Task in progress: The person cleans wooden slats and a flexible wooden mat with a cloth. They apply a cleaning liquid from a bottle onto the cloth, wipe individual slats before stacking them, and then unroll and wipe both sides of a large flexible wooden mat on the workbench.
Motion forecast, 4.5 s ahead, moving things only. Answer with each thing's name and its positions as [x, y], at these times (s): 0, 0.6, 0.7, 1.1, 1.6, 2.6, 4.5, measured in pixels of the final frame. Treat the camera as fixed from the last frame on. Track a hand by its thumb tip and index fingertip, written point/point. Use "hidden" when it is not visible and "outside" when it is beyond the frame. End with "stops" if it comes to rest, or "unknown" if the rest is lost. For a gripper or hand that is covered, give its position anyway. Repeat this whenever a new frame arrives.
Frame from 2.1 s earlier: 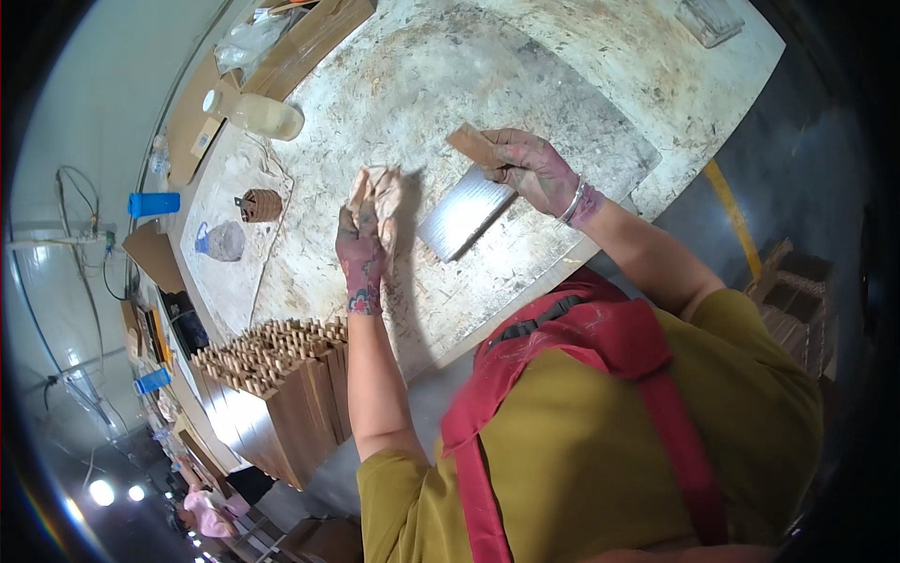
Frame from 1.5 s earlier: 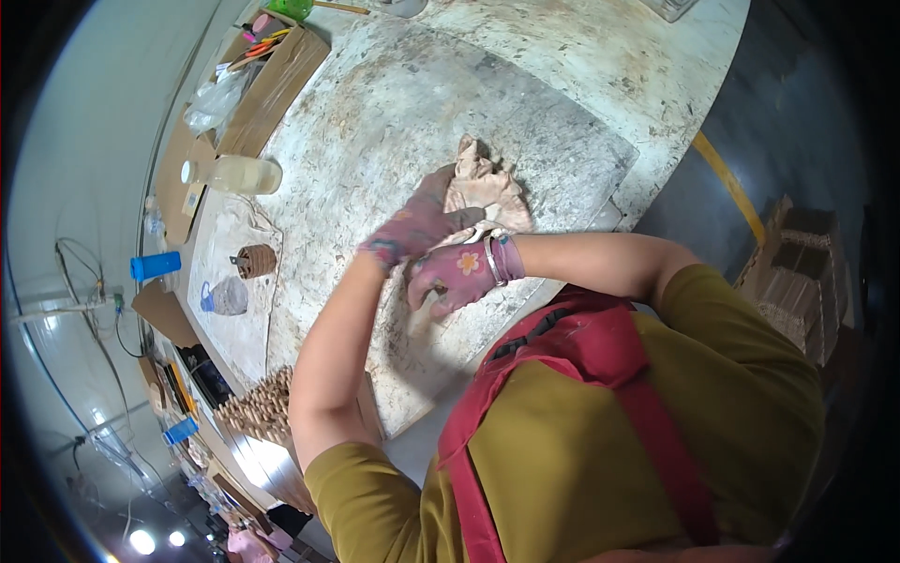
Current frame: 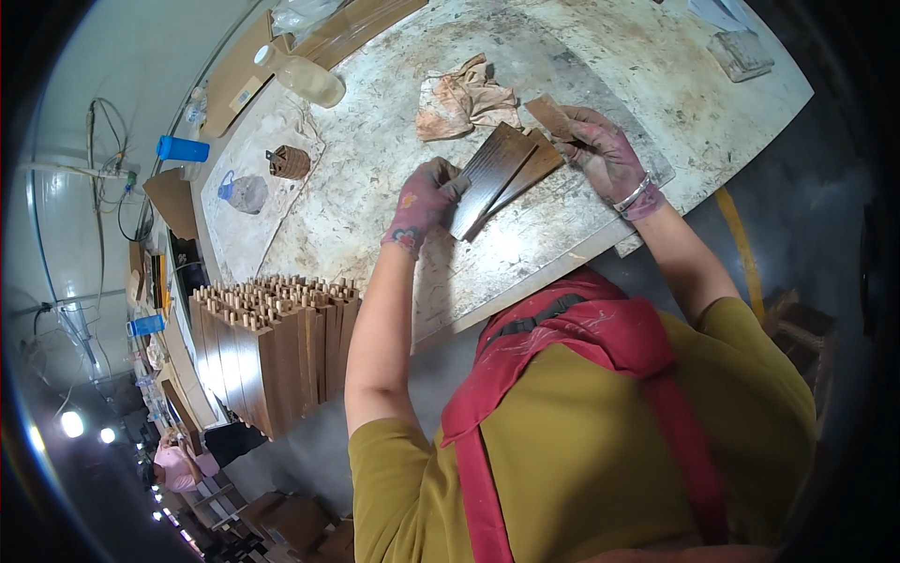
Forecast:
small brown sanding block: [550, 117] [477, 108] [477, 109] [479, 108] [482, 108] [571, 75] [553, 133]
glossy wooden slat with dowels: [488, 177] [485, 185] [486, 185] [492, 181] [488, 192] [502, 163] [519, 169]
left hand: [470, 185]/[456, 179] [462, 231]/[450, 179] [466, 229]/[452, 178] [491, 203]/[475, 158] [521, 169]/[511, 136] [480, 201]/[468, 164] [515, 202]/[506, 155]
right hand: [578, 122]/[562, 113] [499, 104]/[486, 103] [500, 104]/[486, 103] [502, 112]/[487, 105] [506, 106]/[491, 100] [588, 111]/[575, 89] [560, 145]/[560, 129]

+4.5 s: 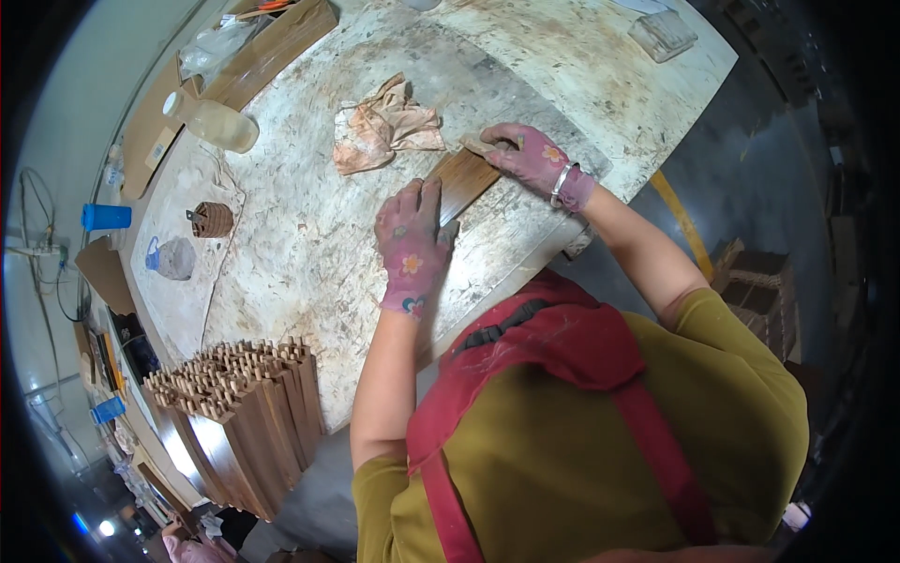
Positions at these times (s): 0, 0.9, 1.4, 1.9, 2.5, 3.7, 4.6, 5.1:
stained beige cloth: [384, 127] [384, 127] [384, 127] [384, 127] [384, 127] [384, 127] [384, 127] [437, 250]
small brown sanding block: [480, 146] [482, 154] [475, 214] [463, 220] [493, 186] [482, 152] [440, 111] [443, 128]
glossy wooden slat with dowels: [450, 190] [445, 196] [442, 201] [441, 204] [442, 201] [420, 212] [435, 206] [440, 199]
left hand: [451, 226]/[434, 179] [429, 217]/[426, 180] [430, 215]/[427, 175] [425, 216]/[427, 176] [427, 214]/[429, 175] [495, 222]/[483, 184] [374, 134]/[348, 110] [418, 273]/[415, 243]
right hand: [489, 158]/[486, 140] [497, 174]/[489, 150] [491, 219]/[482, 206] [475, 220]/[462, 219] [523, 192]/[502, 178] [512, 165]/[493, 146] [459, 113]/[447, 107] [461, 134]/[449, 127]

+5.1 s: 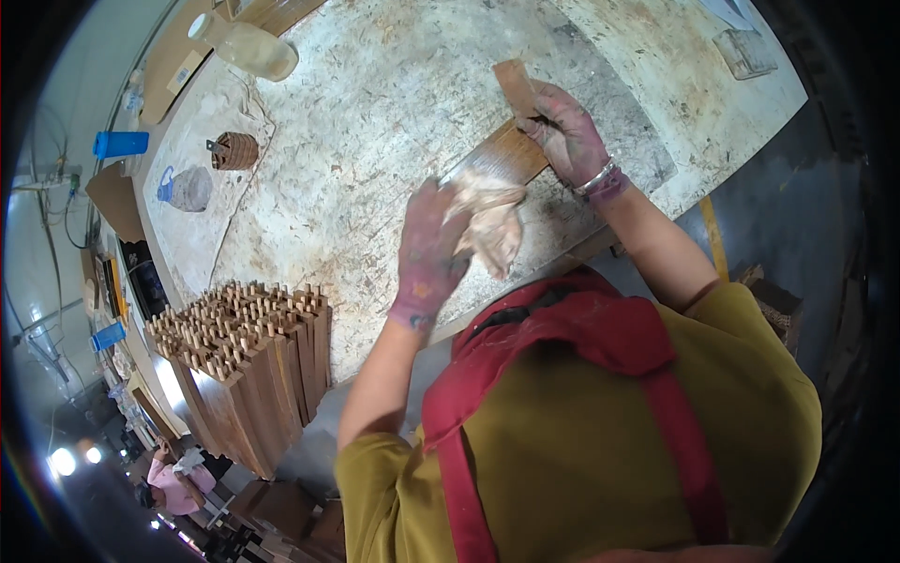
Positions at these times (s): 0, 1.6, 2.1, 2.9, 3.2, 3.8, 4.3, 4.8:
stained beige cloth: [487, 218] [563, 121] [500, 47] stops
small brown sanding block: [516, 87] hidden [517, 102] [564, 122] [533, 113] [563, 140] [458, 155] [514, 80]
glossy wooden slat with dowels: [499, 163] [516, 171] [501, 180] [499, 160] [501, 168] [481, 173] [448, 197] [500, 165]
left hand: [459, 237]/[464, 206] [552, 127]/[555, 101] [426, 106]/[414, 73] [487, 204]/[460, 141] [488, 208]/[470, 151] [518, 223]/[511, 178] [527, 223]/[521, 190] [500, 189]/[494, 155]
right hand: [536, 98]/[521, 88] [394, 226]/[385, 211] [532, 114]/[512, 110] [582, 134]/[565, 117] [543, 128]/[538, 107] [581, 161]/[572, 135] [479, 166]/[459, 152] [547, 105]/[533, 73]

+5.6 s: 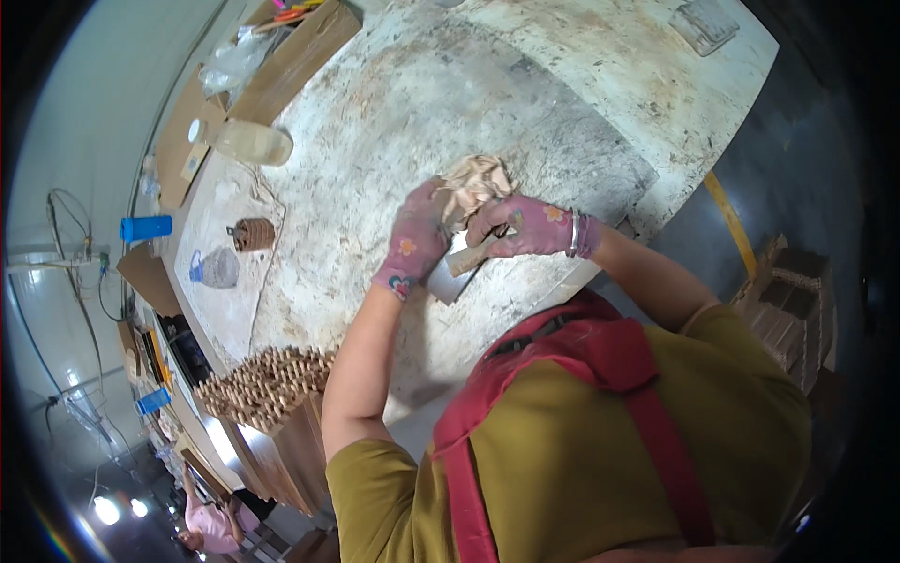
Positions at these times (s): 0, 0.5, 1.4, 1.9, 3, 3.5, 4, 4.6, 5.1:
stained beige cloth: [475, 184] [387, 210] [447, 93] [428, 90] [428, 90] [428, 90] [428, 90] [379, 209] [339, 239]
small brown sanding block: [468, 258] [479, 267] [428, 242] [483, 199] [426, 270] [404, 229] [426, 161] [470, 169] [456, 181]
glossy wooden slat with dowels: [461, 260] [455, 239] [467, 225] [465, 238] [454, 261] [450, 243] [467, 233] [460, 236] [460, 238]
left hand: [443, 217]/[444, 186] [402, 238]/[390, 232] [435, 120]/[414, 85] [452, 189]/[460, 169] [509, 223]/[494, 200] [511, 220]/[509, 214] [462, 201]/[448, 182] [405, 229]/[390, 205] [382, 249]/[352, 231]
right hand: [488, 254]/[473, 240] [494, 260]/[479, 249] [461, 228]/[445, 225] [513, 196]/[488, 191] [450, 262]/[423, 265] [433, 230]/[404, 234] [428, 165]/[420, 155] [482, 165]/[470, 154] [472, 182]/[459, 167]

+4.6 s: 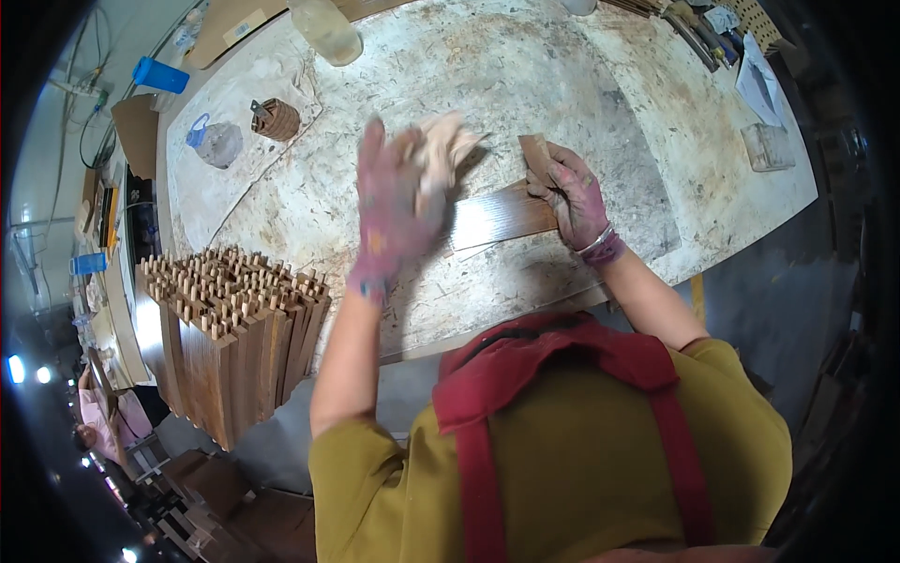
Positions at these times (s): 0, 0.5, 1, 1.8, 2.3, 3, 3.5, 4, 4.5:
stained beige cloth: [439, 152] [384, 163] [404, 146] stops
small brown sanding block: [536, 159] [515, 164] [598, 176] [583, 138] [587, 165] [573, 212] [464, 263] [628, 191] [463, 241]
glossy wooden slat with dowels: [499, 215] [495, 218] [526, 200] [326, 280] hidden hidden hidden hidden hidden
glossy wooden slat with dowels: hidden hidden [515, 220] [515, 220] [515, 220] [509, 210] [511, 208] [513, 211] [497, 227]
left hand: [456, 184]/[451, 154] [420, 193]/[398, 162] [513, 236]/[500, 180] [353, 327]/[282, 273] [317, 337]/[287, 305] [485, 241]/[492, 199] [485, 216]/[496, 182] [501, 217]/[501, 180] [543, 240]/[544, 215]
right hand: [554, 161]/[538, 147] [533, 172]/[521, 153] [618, 183]/[601, 162] [603, 147]/[581, 118] [592, 165]/[579, 160] [575, 225]/[577, 203] [467, 279]/[469, 257] [636, 205]/[627, 182] [488, 254]/[464, 236]

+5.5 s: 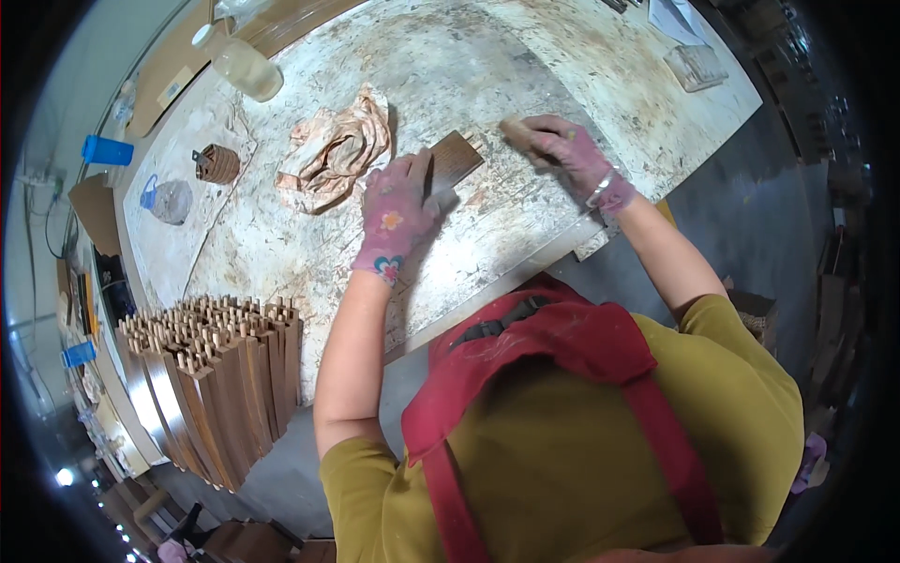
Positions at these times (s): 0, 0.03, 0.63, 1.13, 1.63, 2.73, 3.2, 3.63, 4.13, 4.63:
stained beige cloth: [335, 151] [335, 151] [335, 151] [335, 151] [335, 151] [335, 151] [335, 151] [335, 151] [349, 139] [378, 198]
small brown sanding block: [519, 135] [511, 136] [503, 174] [393, 242] [390, 189] [394, 184] [471, 139] [490, 133] [468, 134] [460, 139]
glossy wooden slat with dowels: [436, 172] [438, 171] [438, 171] [436, 188] [428, 201] [423, 203] [430, 194] [431, 190] [427, 197] [444, 187]
left hand: [439, 190]/[425, 155] [440, 193]/[426, 156] [438, 199]/[431, 158] [494, 229]/[482, 205] [497, 232]/[481, 198] [491, 235]/[483, 213] [487, 234]/[473, 198] [475, 232]/[466, 200] [374, 143]/[354, 124] [401, 212]/[386, 181]
right hand: [530, 128]/[518, 128] [521, 128]/[513, 130] [504, 172]/[502, 163] [418, 238]/[391, 238] [408, 197]/[391, 190] [410, 195]/[395, 189] [480, 150]/[465, 140] [516, 131]/[497, 129] [490, 135]/[470, 130] [488, 135]/[467, 130]

